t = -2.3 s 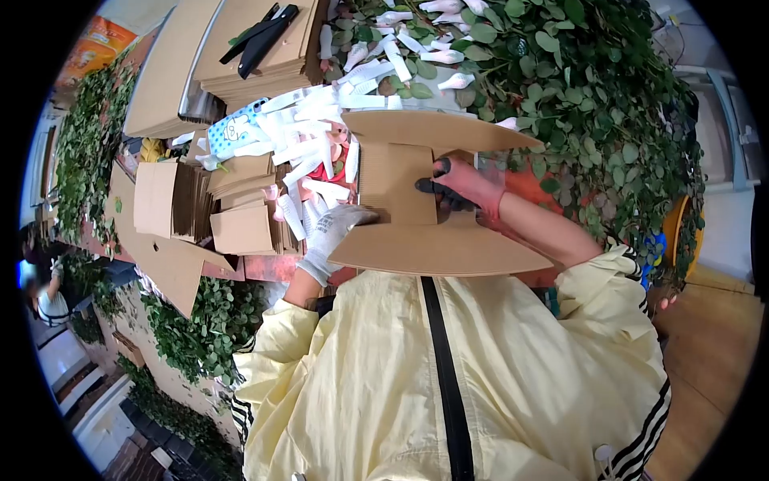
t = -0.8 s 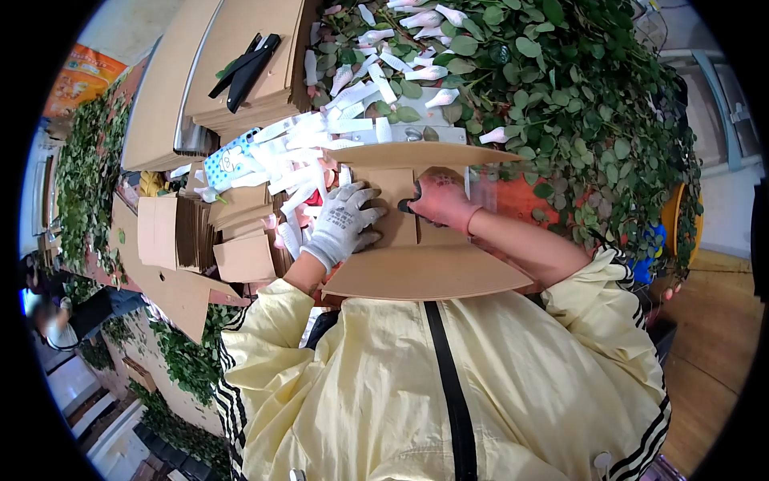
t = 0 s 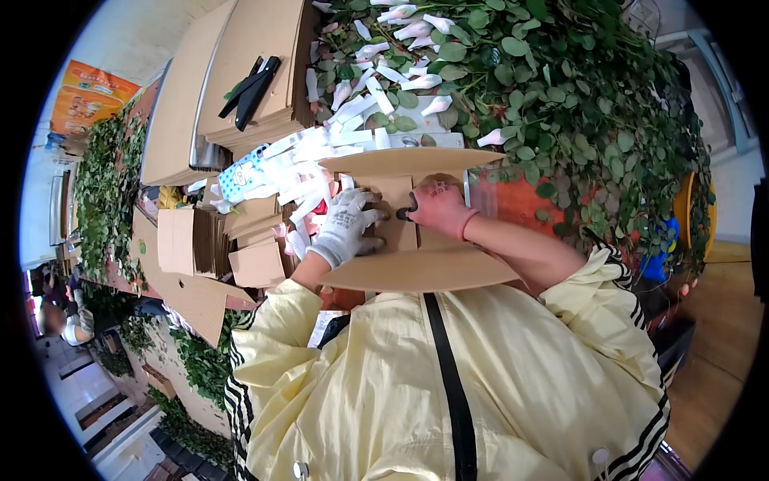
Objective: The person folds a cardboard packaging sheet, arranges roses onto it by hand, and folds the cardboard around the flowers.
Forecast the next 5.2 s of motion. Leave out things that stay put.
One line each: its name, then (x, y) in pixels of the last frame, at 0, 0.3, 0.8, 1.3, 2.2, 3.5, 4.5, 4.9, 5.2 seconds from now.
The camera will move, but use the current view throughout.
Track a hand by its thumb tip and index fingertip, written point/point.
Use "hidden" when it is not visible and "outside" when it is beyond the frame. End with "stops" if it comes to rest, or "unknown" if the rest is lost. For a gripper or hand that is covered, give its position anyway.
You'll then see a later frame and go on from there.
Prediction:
brown corrugated cardboard sheet: (417, 219) (410, 221) (408, 240) (402, 208) (411, 203) (427, 214) (421, 216) (420, 209) (417, 209)
left hand: (376, 239)/(383, 218) (330, 220)/(333, 205) (383, 297)/(380, 268) (386, 272)/(382, 266) (415, 280)/(406, 266) (412, 267)/(405, 251) (411, 269)/(399, 268) (416, 280)/(398, 267) (422, 278)/(401, 267)
right hand: (406, 216)/(421, 201) (443, 252)/(435, 211) (444, 291)/(440, 249) (400, 232)/(385, 196) (396, 218)/(389, 201) unknown

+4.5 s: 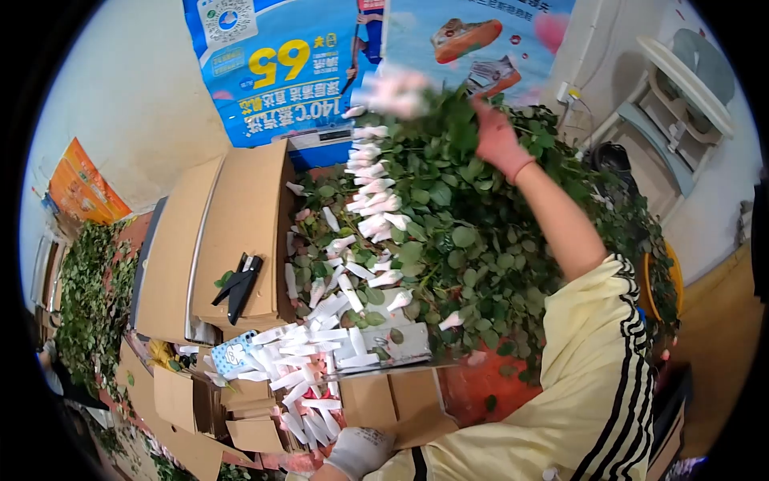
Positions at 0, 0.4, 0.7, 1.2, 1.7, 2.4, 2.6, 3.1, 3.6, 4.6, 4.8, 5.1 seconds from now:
bunch of four pink roses: (459, 120) (676, 88) (479, 108) (441, 147) (479, 146) (554, 168) (649, 188) (516, 456) (530, 433) (521, 390) (493, 345) (413, 406)
left hand: (394, 445)/(384, 444) (399, 452)/(383, 443) (403, 451)/(385, 444) (390, 442)/(385, 438) (394, 450)/(382, 443) (399, 454)/(386, 440) (405, 466)/(391, 417) outside/(486, 468) outside/(498, 480) outside/(415, 463) (369, 465)/(366, 449) (360, 454)/(363, 444)
right hand: (468, 126)/(467, 103) (656, 75)/(667, 70) (493, 105)/(478, 70) (444, 150)/(444, 129) (484, 157)/(480, 137) (563, 165)/(559, 138) (623, 210)/(631, 174) (541, 432)/(495, 404) (536, 388)/(498, 377) (558, 368)/(533, 329) (484, 378)/(485, 350) (437, 400)/(413, 386)

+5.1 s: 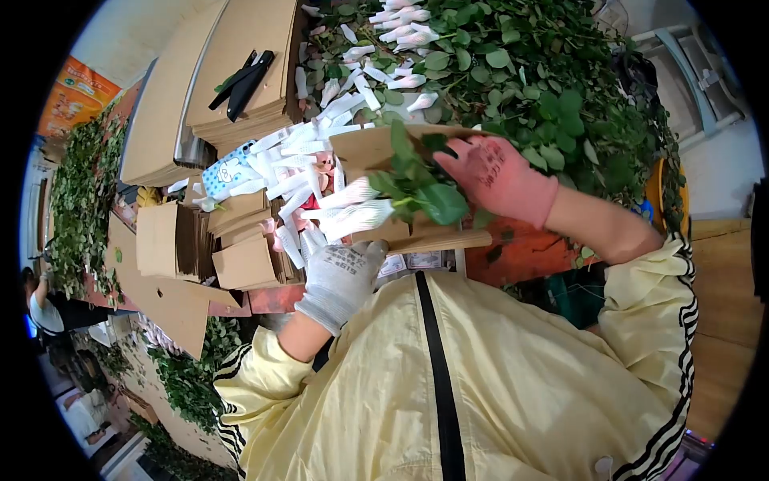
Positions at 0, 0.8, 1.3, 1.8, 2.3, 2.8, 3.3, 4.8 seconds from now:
brown corrugated cardboard sheet: (406, 212) (410, 196) stops
bunch of four pink roses: (445, 186) (459, 196) (434, 194) (432, 192) (436, 200) stops
left hand: (371, 262)/(374, 249) (374, 260)/(376, 248) (372, 213)/(377, 198) (376, 206)/(367, 193) (368, 230)/(361, 215) (364, 235)/(359, 228) (357, 228)/(359, 221) (370, 222)/(367, 208)
right hand: (472, 182)/(448, 157) (466, 210)/(452, 180) (420, 221)/(409, 205) (421, 224)/(416, 208) (410, 235)/(409, 218) (409, 234)/(406, 217) (409, 232)/(405, 221) (408, 219)/(401, 208)

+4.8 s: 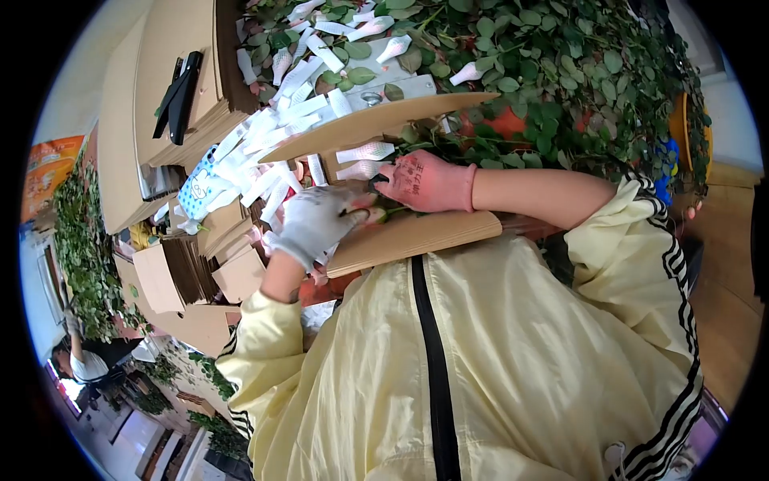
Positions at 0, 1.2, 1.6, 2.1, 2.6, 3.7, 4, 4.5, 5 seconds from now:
left hand: (355, 215)/(349, 196) (354, 211)/(347, 195) (321, 203)/(323, 194) (363, 223)/(359, 211) (357, 215)/(356, 184) (278, 192)/(274, 182) (346, 206)/(349, 182) (343, 182)/(338, 168) (345, 171)/(341, 167)
right hand: (401, 197)/(390, 185) (403, 183)/(383, 168) (406, 187)/(385, 165) (403, 184)/(383, 169) (400, 163)/(392, 146) (389, 172)/(371, 150) (388, 167)/(376, 155) stops

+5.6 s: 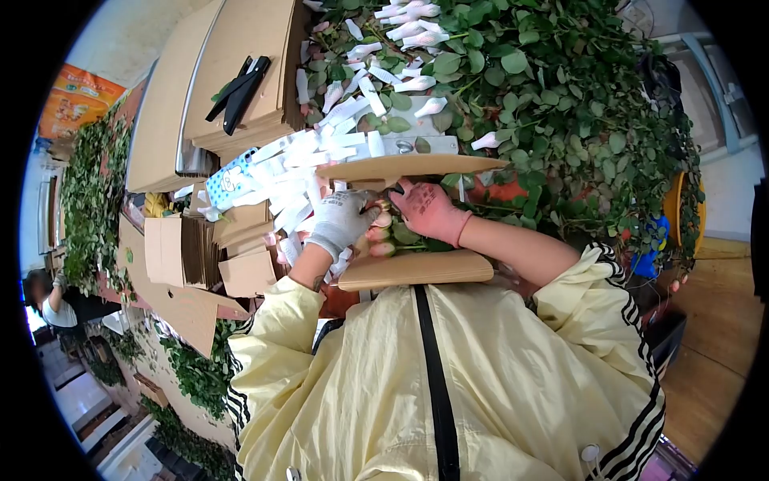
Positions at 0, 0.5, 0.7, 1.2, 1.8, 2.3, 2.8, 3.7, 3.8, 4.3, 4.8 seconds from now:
rose with white net sleeve: hidden hidden hidden (474, 55) hidden outside stops
rose with white net sleeve: hidden hidden hidden hidden hidden (485, 56) (560, 24) (467, 93) stops
left hand: (374, 207)/(370, 199) (378, 220)/(381, 204) (379, 220)/(379, 206) (375, 214)/(373, 188) (331, 224)/(332, 206) (333, 226)/(335, 209) (334, 222)/(337, 211) (336, 214)/(336, 202) (334, 217)/(334, 205) (332, 212)/(334, 198) (263, 238)/(282, 225)
right hand: (406, 215)/(395, 195) (424, 228)/(408, 200) (475, 56)/(466, 32) (482, 47)/(478, 44) unknown

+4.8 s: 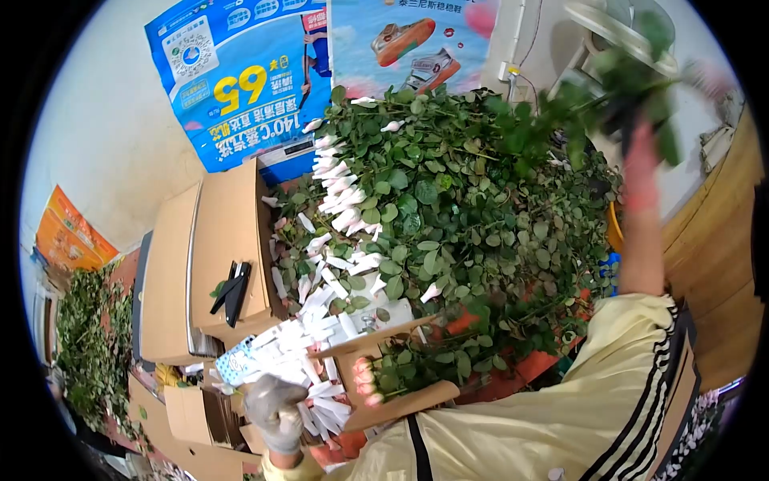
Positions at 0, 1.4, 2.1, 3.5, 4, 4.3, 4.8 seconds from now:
single pink rose with leafy stem: (625, 94) (423, 315) (514, 242) (477, 311) (669, 217) (418, 357) (404, 344)
left hand: (292, 397)/(298, 390) (402, 387)/(399, 365) (298, 386)/(277, 359) (474, 392)/(492, 352) (329, 390)/(333, 374) (362, 390)/(361, 377) (375, 398)/(370, 377)
right hand: (633, 98)/(621, 90) (428, 349)/(417, 329) (534, 271)/(545, 235) (488, 329)/(479, 308) (637, 267)/(644, 230) (425, 366)/(412, 355) (395, 354)/(381, 351)

